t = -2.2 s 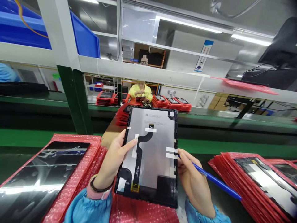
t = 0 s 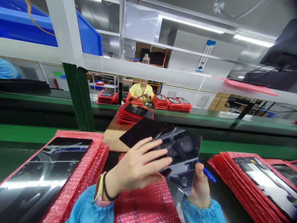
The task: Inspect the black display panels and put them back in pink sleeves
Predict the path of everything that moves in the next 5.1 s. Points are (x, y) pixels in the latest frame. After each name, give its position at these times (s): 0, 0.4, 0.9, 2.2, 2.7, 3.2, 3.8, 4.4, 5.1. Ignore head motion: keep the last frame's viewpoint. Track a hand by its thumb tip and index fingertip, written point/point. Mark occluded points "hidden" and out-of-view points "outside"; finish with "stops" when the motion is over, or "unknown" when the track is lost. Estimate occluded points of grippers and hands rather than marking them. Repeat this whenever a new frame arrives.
black display panel: (168, 152) (173, 148) (169, 155) (140, 137) (141, 150) (138, 153) (143, 160) (149, 172) (149, 170)
blue pen: hidden (208, 183) (211, 188) (188, 189) (201, 196) (217, 205) (210, 187) (196, 198) (183, 187)
left hand: (158, 174)/(173, 166) (150, 158)/(156, 160) (132, 131)/(131, 131) (100, 131)/(100, 131) unknown

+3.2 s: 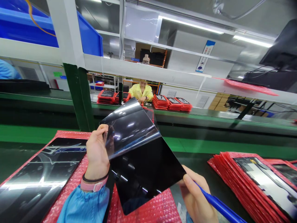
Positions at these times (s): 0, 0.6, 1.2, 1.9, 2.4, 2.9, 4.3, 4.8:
black display panel: (138, 154) (144, 161) (150, 173) (150, 171) (152, 170) (172, 174) stops
blue pen: (218, 205) (211, 188) (198, 198) (184, 188) (199, 190) (230, 178) (212, 166) (215, 166)
right hand: (185, 176)/(175, 166) (178, 167)/(171, 165) (163, 179)/(162, 153) (167, 180)/(177, 167) (169, 181)/(180, 175) (193, 167)/(206, 172) (191, 152)/(198, 149) (195, 152)/(200, 150)

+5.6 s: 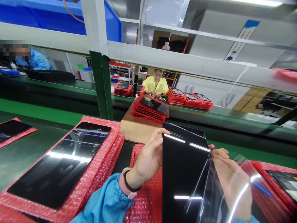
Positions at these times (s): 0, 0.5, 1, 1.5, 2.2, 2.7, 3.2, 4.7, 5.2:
black display panel: (188, 177) (187, 170) (204, 177) (169, 189) (155, 207) (164, 212) (131, 210) (65, 173) (60, 180)
blue pen: (248, 177) (248, 178) (264, 181) (202, 166) (189, 193) (191, 193) (195, 180) (197, 211) (191, 210)
pink bubble-wrap sleeve: (149, 195) (149, 195) (149, 195) (149, 195) (149, 195) (165, 222) (128, 221) (67, 175) (63, 185)
left hand: (164, 138)/(167, 134) (154, 147)/(160, 126) (159, 172)/(168, 137) (155, 163)/(148, 136) (133, 191)/(133, 178) (141, 180)/(137, 170) (125, 166)/(126, 147) (70, 145)/(62, 131) (132, 198)/(135, 183)

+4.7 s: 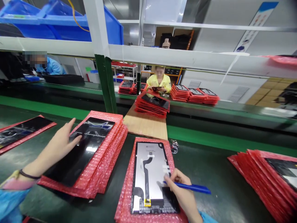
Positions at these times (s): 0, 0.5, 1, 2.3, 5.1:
black display panel: (152, 177) (152, 177) (153, 176) (171, 137) (155, 119)
blue pen: (188, 186) (183, 186) (188, 182) (229, 169) (198, 161)
pink bubble-wrap sleeve: (83, 152) (83, 145) stops
left hand: (84, 131)/(77, 121) (133, 172)/(135, 162) (139, 166)/(140, 159) (159, 126)/(159, 122) (126, 115)/(127, 113)
right hand: (166, 174)/(174, 184) (166, 179)/(176, 188) (171, 170)/(176, 183) (200, 145)/(201, 133) (179, 152)/(188, 130)

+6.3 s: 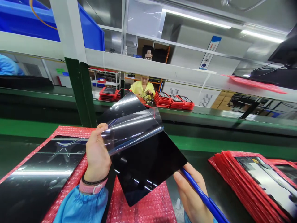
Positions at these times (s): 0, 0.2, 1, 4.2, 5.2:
black display panel: (139, 147) (139, 148) (148, 168) (177, 170) (166, 175)
blue pen: (204, 197) (208, 198) (202, 196) (210, 162) (208, 165)
left hand: (104, 128)/(105, 128) (104, 128)/(105, 130) (120, 133)/(126, 141) (174, 201)/(153, 151) (136, 149)/(143, 136)
right hand: (176, 168)/(169, 155) (178, 173)/(173, 165) (169, 171)/(163, 157) (193, 155)/(202, 156) (186, 152)/(195, 151)

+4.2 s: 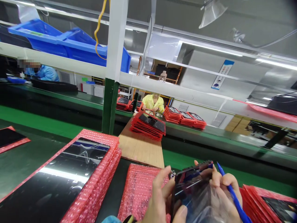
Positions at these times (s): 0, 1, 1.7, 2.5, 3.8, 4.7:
black display panel: (195, 195) (184, 199) (185, 201) (182, 210) (150, 222) outside
blue pen: (233, 194) (230, 198) (235, 197) (233, 195) (181, 193) (179, 208)
left hand: outside/(171, 169) (155, 164)/(160, 152) (159, 159)/(159, 150) (158, 155)/(157, 148) (132, 177)/(129, 167) (129, 220)/(131, 200)
right hand: (212, 182)/(223, 186) (204, 177)/(213, 178) (208, 177)/(210, 171) (203, 172)/(209, 172) (167, 182)/(170, 178) (169, 193)/(170, 184)

